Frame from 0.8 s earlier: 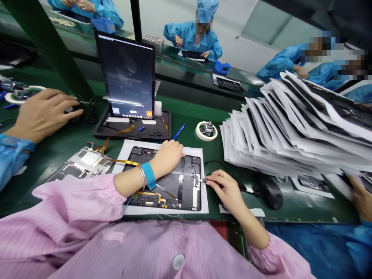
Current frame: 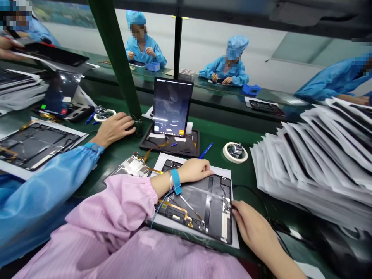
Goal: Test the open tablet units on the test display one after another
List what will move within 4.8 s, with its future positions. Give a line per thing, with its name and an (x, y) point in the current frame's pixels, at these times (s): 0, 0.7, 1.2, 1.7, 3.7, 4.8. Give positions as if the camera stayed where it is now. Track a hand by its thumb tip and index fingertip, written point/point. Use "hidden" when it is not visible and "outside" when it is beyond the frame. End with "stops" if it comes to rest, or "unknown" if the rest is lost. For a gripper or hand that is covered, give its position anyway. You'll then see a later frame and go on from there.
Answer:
left hand: (214, 172)/(207, 172) (212, 173)/(206, 173) (213, 173)/(206, 173) (155, 119)/(155, 110) (176, 129)/(174, 114) (212, 174)/(202, 176)
right hand: (236, 212)/(230, 205) (241, 212)/(233, 202) (237, 211)/(230, 203) (236, 212)/(231, 203) (235, 211)/(233, 202) (236, 194)/(232, 178)

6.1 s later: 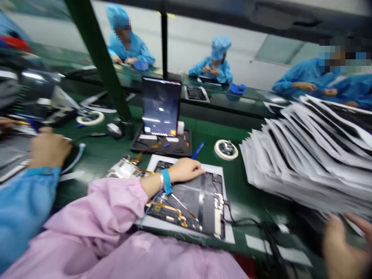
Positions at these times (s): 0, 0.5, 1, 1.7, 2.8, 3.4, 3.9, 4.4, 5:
black wired mouse: hidden hidden (306, 224) (306, 224) (306, 224) (310, 217) hidden hidden hidden
small black plug adapter: (226, 203) (226, 203) (226, 203) (226, 200) (228, 194) (222, 200) stops

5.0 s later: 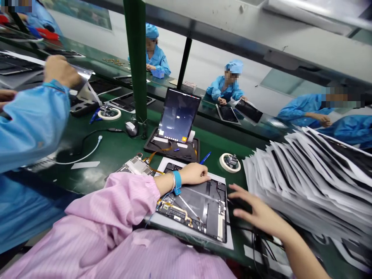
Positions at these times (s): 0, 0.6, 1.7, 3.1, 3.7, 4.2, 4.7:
open tablet unit on white sheet: (193, 203) (193, 203) (193, 203) (193, 203) (187, 202) (187, 198) (224, 131)
blue pen: (205, 158) (231, 169) (243, 204) (204, 161) (202, 156) stops
orange flex ribbon cable: (160, 173) (160, 173) (160, 173) hidden (178, 181) (175, 133) (185, 147)
left hand: (211, 178)/(205, 178) (161, 133)/(156, 131) (191, 185)/(182, 181) (178, 183)/(178, 186) (179, 178)/(179, 181) (176, 134)/(175, 135) (186, 153)/(186, 155)
right hand: (232, 204)/(228, 196) (227, 165)/(227, 162) (228, 196)/(231, 201) (204, 172)/(206, 169) (196, 176)/(202, 176) (202, 170)/(206, 172) (241, 123)/(244, 124)

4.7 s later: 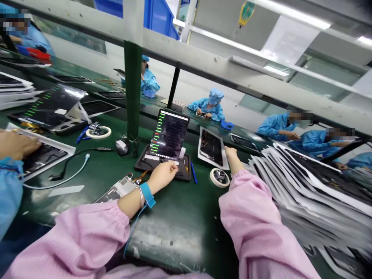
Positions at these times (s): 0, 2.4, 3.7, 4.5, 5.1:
open tablet unit on white sheet: (212, 147) (183, 146) (183, 146) (183, 146) hidden
open tablet unit on white sheet: (328, 172) hidden (185, 224) stops
orange flex ribbon cable: (176, 164) hidden (169, 201) (171, 201) (160, 198)
left hand: (177, 170)/(177, 171) (159, 173)/(159, 173) (166, 201)/(167, 204) (168, 203)/(169, 205) (169, 153)/(167, 140)

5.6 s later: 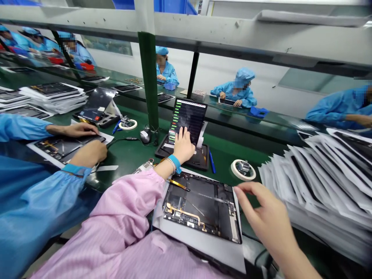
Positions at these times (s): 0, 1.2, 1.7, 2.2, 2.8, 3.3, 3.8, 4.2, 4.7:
left hand: (192, 145)/(191, 134) (223, 194)/(213, 190) (222, 192)/(212, 190) (224, 189)/(213, 188) (224, 189)/(212, 189) (225, 198)/(209, 191) (226, 194)/(215, 185) (168, 139)/(169, 135) (172, 139)/(171, 129)
right hand: (238, 190)/(237, 192) (256, 227)/(255, 232) (254, 231)/(252, 235) (250, 232)/(245, 225) (255, 229)/(254, 216) (254, 230)/(246, 228) (248, 226)/(242, 224) stops

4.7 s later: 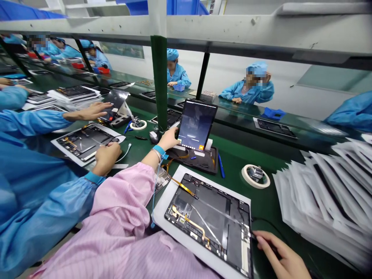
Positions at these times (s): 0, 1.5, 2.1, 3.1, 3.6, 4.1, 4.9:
left hand: (180, 142)/(180, 131) (239, 191)/(229, 191) (235, 197)/(222, 197) (237, 198)/(224, 196) (237, 197)/(224, 195) (236, 197)/(223, 196) (236, 196)/(220, 197)
right hand: (258, 243)/(255, 235) (257, 242)/(251, 240) (263, 232)/(258, 226) unknown

